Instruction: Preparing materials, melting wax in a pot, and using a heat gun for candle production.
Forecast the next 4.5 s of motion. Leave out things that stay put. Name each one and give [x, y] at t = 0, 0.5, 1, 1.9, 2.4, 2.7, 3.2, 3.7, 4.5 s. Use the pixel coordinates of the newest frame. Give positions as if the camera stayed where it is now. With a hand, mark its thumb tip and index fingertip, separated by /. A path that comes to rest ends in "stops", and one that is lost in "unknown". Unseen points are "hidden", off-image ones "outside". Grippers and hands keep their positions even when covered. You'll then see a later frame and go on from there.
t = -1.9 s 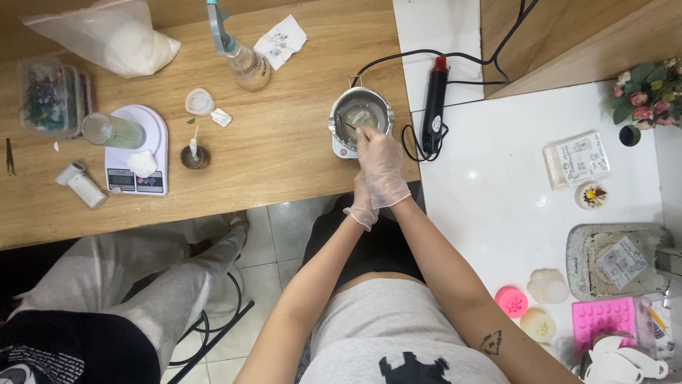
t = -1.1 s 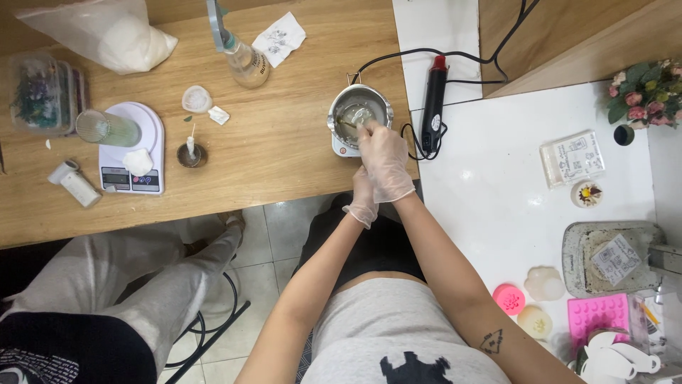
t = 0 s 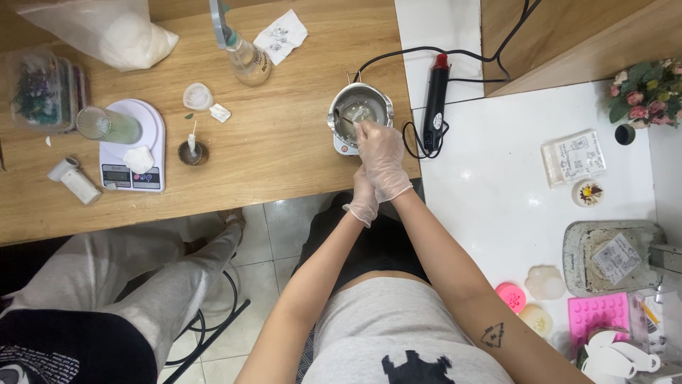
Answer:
small gold stirring spoon: [350, 121] [349, 119] [353, 115] [354, 118] [355, 122] [358, 117] [361, 118] [369, 119] [360, 93]
left hand: [372, 158]/[384, 156] [373, 159]/[384, 157] [377, 160]/[382, 158] [382, 162]/[383, 162] [378, 161]/[383, 160] [377, 154]/[384, 163] [378, 155]/[384, 164] [378, 152]/[381, 168] [332, 144]/[321, 126]
right hand: [355, 125]/[360, 133] [354, 122]/[359, 131] [362, 118]/[363, 125] [366, 117]/[371, 122] [367, 120]/[375, 130] [369, 116]/[374, 123] [373, 118]/[376, 125] [380, 116]/[384, 123] [381, 90]/[383, 92]

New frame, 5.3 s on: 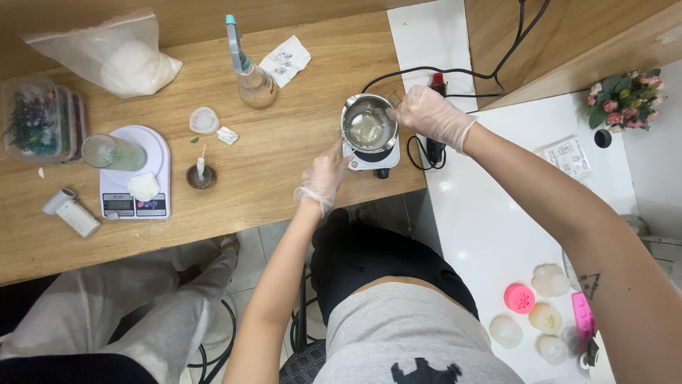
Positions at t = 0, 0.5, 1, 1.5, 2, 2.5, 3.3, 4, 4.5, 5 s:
steel melting pot with wire handle: [369, 123] [372, 120] [374, 121] [376, 117] [377, 116] [378, 116] [377, 117] [380, 119] stops
small gold stirring spoon: [384, 110] [386, 109] [387, 101] [387, 110] [390, 111] [389, 109] [392, 110] [397, 106] [402, 116] [399, 102]
left hand: [350, 160]/[342, 138] [353, 157]/[345, 138] [354, 157]/[347, 139] [362, 155]/[351, 137] [362, 155]/[351, 138] [362, 155]/[351, 138] [362, 155]/[352, 137] [362, 157]/[353, 139] [363, 158]/[353, 141] [367, 159]/[357, 148]
right hand: [402, 109]/[396, 105] [402, 107]/[397, 103] [408, 95]/[414, 99] [400, 123]/[399, 109] [407, 114]/[406, 105] [401, 120]/[404, 117] [409, 115]/[408, 113] [420, 107]/[417, 108] [428, 114]/[428, 118] [420, 106]/[421, 108]

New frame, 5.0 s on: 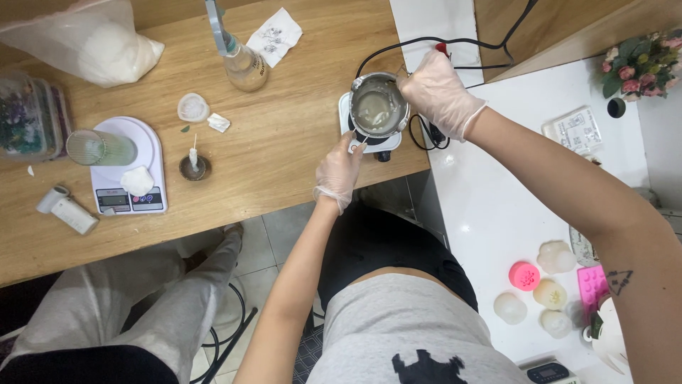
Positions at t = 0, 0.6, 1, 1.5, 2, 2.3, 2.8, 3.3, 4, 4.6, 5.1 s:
small gold stirring spoon: [396, 85] [405, 114] [401, 127] [391, 134] [378, 132] [375, 135] [367, 126] [379, 113] [378, 112] [385, 112] [399, 112]
left hand: [364, 147]/[353, 135] [370, 152]/[358, 150] [369, 153]/[357, 152] [368, 154]/[353, 149] [367, 154]/[352, 148] [369, 156]/[353, 147] [369, 158]/[355, 148] [365, 147]/[351, 142] [364, 144]/[352, 136] stops
right hand: [419, 89]/[421, 91] [433, 119]/[431, 123] [422, 129]/[422, 131] [403, 134]/[411, 140] [386, 133]/[394, 140] [380, 140]/[387, 149] [373, 131]/[379, 141] [387, 114]/[389, 120] [382, 112]/[382, 118] [392, 114]/[390, 115] [411, 116]/[409, 117]

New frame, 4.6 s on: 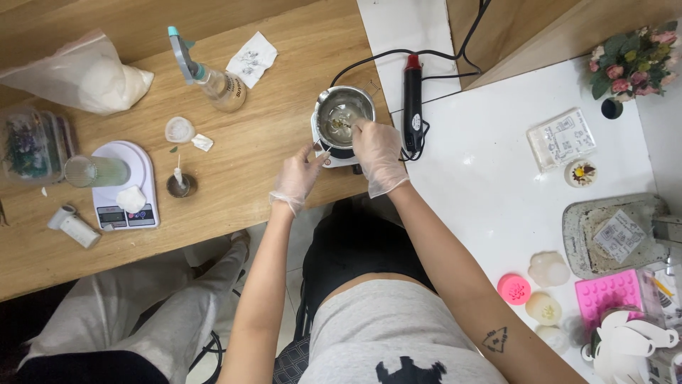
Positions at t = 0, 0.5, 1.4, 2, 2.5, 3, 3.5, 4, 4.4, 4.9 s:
small gold stirring spoon: [346, 125] [356, 125] [341, 97] [351, 100] [344, 96] [353, 102] [352, 101] [364, 115] [367, 123] [355, 117]
right hand: [352, 127]/[353, 128] [367, 129]/[368, 130] [373, 91]/[350, 88] [375, 101]/[359, 92] [370, 95]/[357, 88] [376, 105]/[361, 94] [369, 101]/[360, 89] [393, 117]/[394, 124] [390, 118]/[390, 120] [393, 118]/[385, 114]

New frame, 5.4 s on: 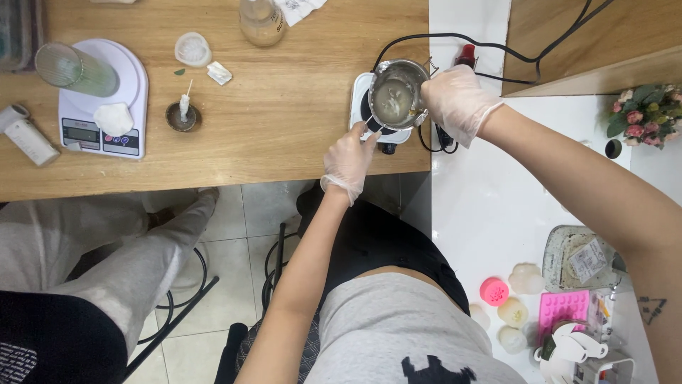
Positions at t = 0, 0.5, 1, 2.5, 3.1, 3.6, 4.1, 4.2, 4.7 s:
small gold stirring spoon: [418, 109] [420, 99] [411, 116] [412, 99] [403, 116] [400, 114] [390, 112] stops
left hand: [378, 136]/[365, 129] [378, 137]/[365, 132] [377, 138]/[363, 130] [367, 136]/[353, 122] [357, 130]/[351, 108] stops
right hand: [446, 107]/[445, 107] [450, 97]/[447, 97] [438, 119]/[437, 118] [427, 118]/[416, 104] [414, 125]/[404, 125] [408, 124]/[403, 122] [397, 120]/[395, 121] [397, 119]/[395, 121] [403, 121]/[398, 123]

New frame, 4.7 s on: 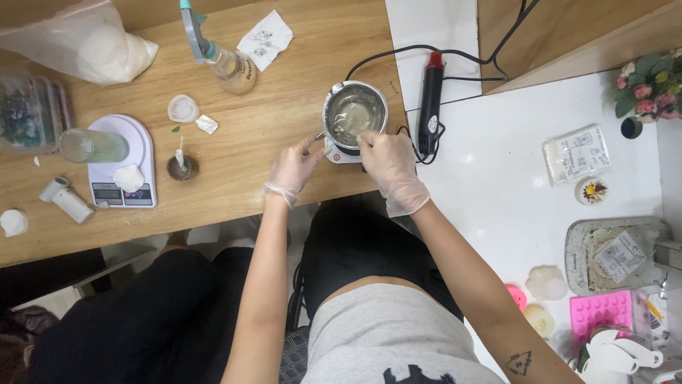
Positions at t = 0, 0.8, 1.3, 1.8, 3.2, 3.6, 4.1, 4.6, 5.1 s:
steel melting pot with wire handle: [355, 116] [360, 118] [366, 116] [363, 122] [387, 125] stops
small gold stirring spoon: [351, 131] [380, 110] [383, 119] [386, 132] [404, 126] stops
black heat gun with red nozzle: [430, 101] [430, 101] [430, 101] [430, 101] [437, 103] [434, 106] [472, 124] [540, 151] [494, 143]
left hand: [328, 153]/[319, 137] [345, 158]/[335, 151] [350, 157]/[340, 151] [349, 165]/[340, 163] [346, 176]/[313, 157] [383, 194]/[364, 171] [490, 177]/[462, 151] [560, 130]/[552, 130] [517, 130]/[506, 128]
right hand: [360, 138]/[359, 140] [396, 125]/[391, 116] [409, 119]/[404, 112] [402, 111]/[389, 119] [436, 144]/[452, 130] [425, 140]/[441, 126] [492, 162]/[482, 165] [560, 209]/[579, 165] [517, 186]/[536, 150]

